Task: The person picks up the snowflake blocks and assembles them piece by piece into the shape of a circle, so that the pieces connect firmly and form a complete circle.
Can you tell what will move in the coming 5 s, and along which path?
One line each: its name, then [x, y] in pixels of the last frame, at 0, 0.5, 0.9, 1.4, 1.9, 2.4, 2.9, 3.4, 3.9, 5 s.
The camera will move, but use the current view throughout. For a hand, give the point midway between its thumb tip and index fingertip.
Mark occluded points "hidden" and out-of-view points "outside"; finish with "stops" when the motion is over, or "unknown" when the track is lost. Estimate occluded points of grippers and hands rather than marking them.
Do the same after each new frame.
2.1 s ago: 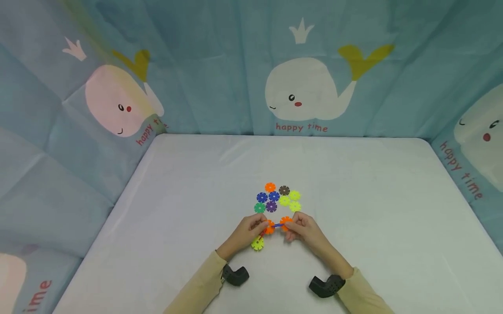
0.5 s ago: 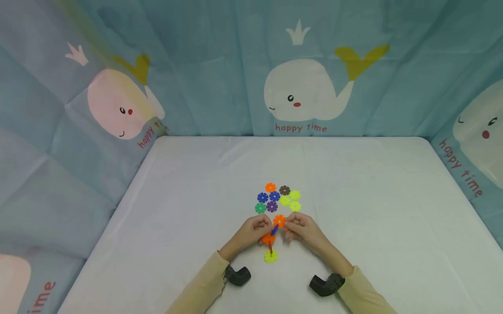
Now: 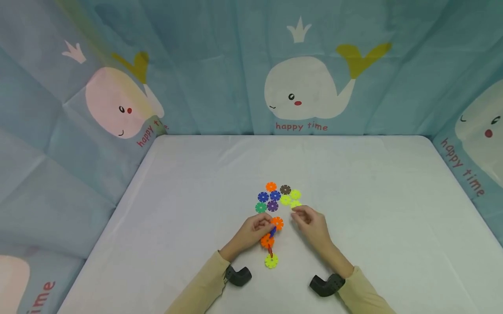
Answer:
yellow snowflake block: [296, 205] [295, 215] [298, 216] [289, 224] [286, 222] [286, 223] [286, 223] [283, 225] [280, 227] [279, 218]
purple snowflake block: [273, 206] [273, 206] [273, 206] [273, 206] [273, 206] [273, 206] [273, 206] [273, 206] [273, 206] [282, 217]
right hand: [285, 217] [290, 222] [291, 217] [282, 228] [284, 228] [284, 228] [283, 226] [281, 229] [279, 230] [277, 220]

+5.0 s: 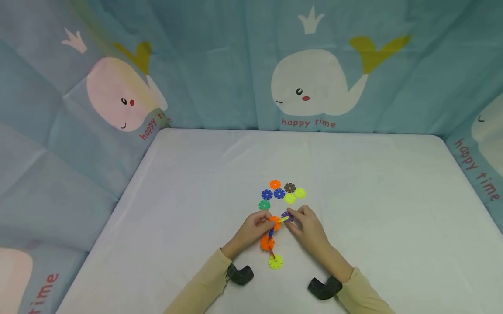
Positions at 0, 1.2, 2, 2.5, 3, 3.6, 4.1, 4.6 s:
chain of linked snowflake blocks: [268, 242] [267, 240] [264, 242] [264, 243] [263, 242] [273, 251] [268, 253] [268, 257]
yellow snowflake block: [284, 219] [286, 221] [284, 225] [284, 225] [284, 225] [281, 223] [274, 224] [272, 227]
right hand: [281, 220] [295, 218] [292, 224] [292, 224] [289, 222] [286, 216] [280, 219] [278, 221]

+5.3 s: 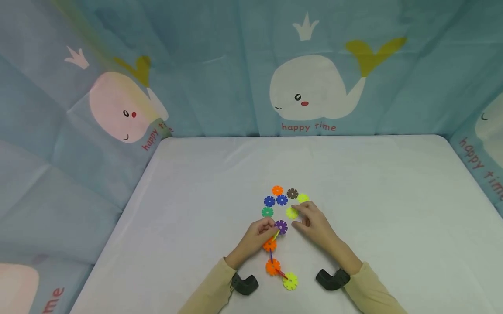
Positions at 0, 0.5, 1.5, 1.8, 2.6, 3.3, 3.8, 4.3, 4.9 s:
yellow snowflake block: [276, 235] [276, 235] [275, 233] [275, 232] [274, 234] [274, 239] [271, 243] stops
purple snowflake block: [281, 227] [281, 226] [279, 224] [279, 223] [279, 226] [280, 231] [277, 234] [278, 236] [277, 238]
yellow snowflake block: [292, 213] [290, 216] [290, 219] [290, 221] [288, 225] [287, 231] stops
right hand: [287, 217] [286, 218] [287, 222] [288, 224] [286, 229] [286, 236] [281, 234] [283, 232] [269, 220]

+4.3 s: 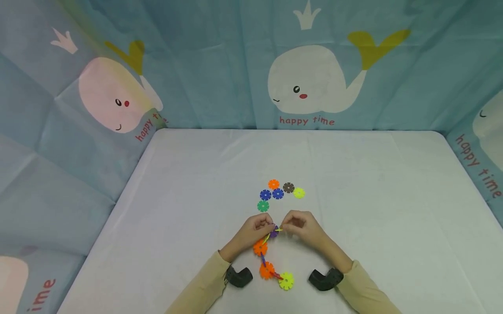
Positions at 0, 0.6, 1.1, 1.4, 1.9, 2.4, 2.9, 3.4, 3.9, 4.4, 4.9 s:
yellow snowflake block: [280, 230] [281, 230] [278, 225] [280, 225] [283, 222] [283, 219] [283, 221] stops
green snowflake block: [263, 206] [262, 207] [281, 214] [289, 215] [296, 216] [296, 217] [292, 220] stops
right hand: [279, 227] [265, 215] [273, 218] [281, 217] [290, 216] [294, 217] [292, 220] stops

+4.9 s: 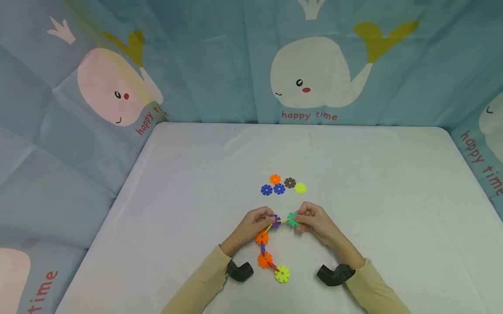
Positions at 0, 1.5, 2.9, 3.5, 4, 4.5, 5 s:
chain of linked snowflake blocks: [266, 260] [258, 258] [267, 267] [272, 272] [274, 270] [277, 271] [278, 271]
yellow snowflake block: [268, 229] [265, 227] [263, 235] [263, 241] stops
purple snowflake block: [275, 222] [272, 221] [268, 228] [265, 231] stops
yellow snowflake block: [283, 221] [280, 221] [275, 222] [272, 222] stops
green snowflake block: [292, 219] [290, 221] [281, 216] [278, 216] stops
yellow snowflake block: [300, 188] [300, 188] [300, 188] [299, 186] [307, 195] [301, 203] [290, 214]
right hand: [292, 219] [289, 220] [282, 216] [287, 190] [299, 198] [295, 206] [285, 218]

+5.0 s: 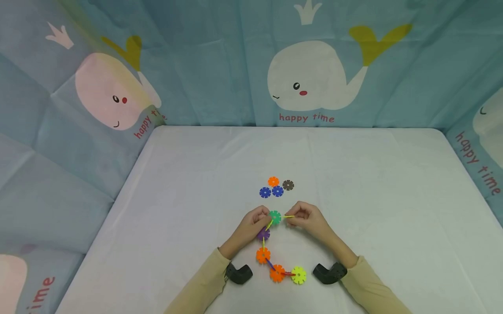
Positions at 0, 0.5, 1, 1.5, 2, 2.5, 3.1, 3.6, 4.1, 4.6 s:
chain of linked snowflake blocks: [277, 273] [278, 273] [280, 270] [274, 273] [278, 275] [277, 274] [288, 261] stops
yellow snowflake block: [289, 216] [287, 216] [286, 214] [285, 218] [285, 222] [285, 218] [278, 207] stops
brown snowflake block: [288, 185] [288, 185] [288, 185] [288, 185] [288, 185] [288, 185] [291, 189] [299, 202] [292, 207] [291, 205]
right hand: [284, 220] [283, 220] [283, 218] [283, 222] [283, 225] [282, 222] [287, 197] [291, 206] [288, 213] [288, 206]

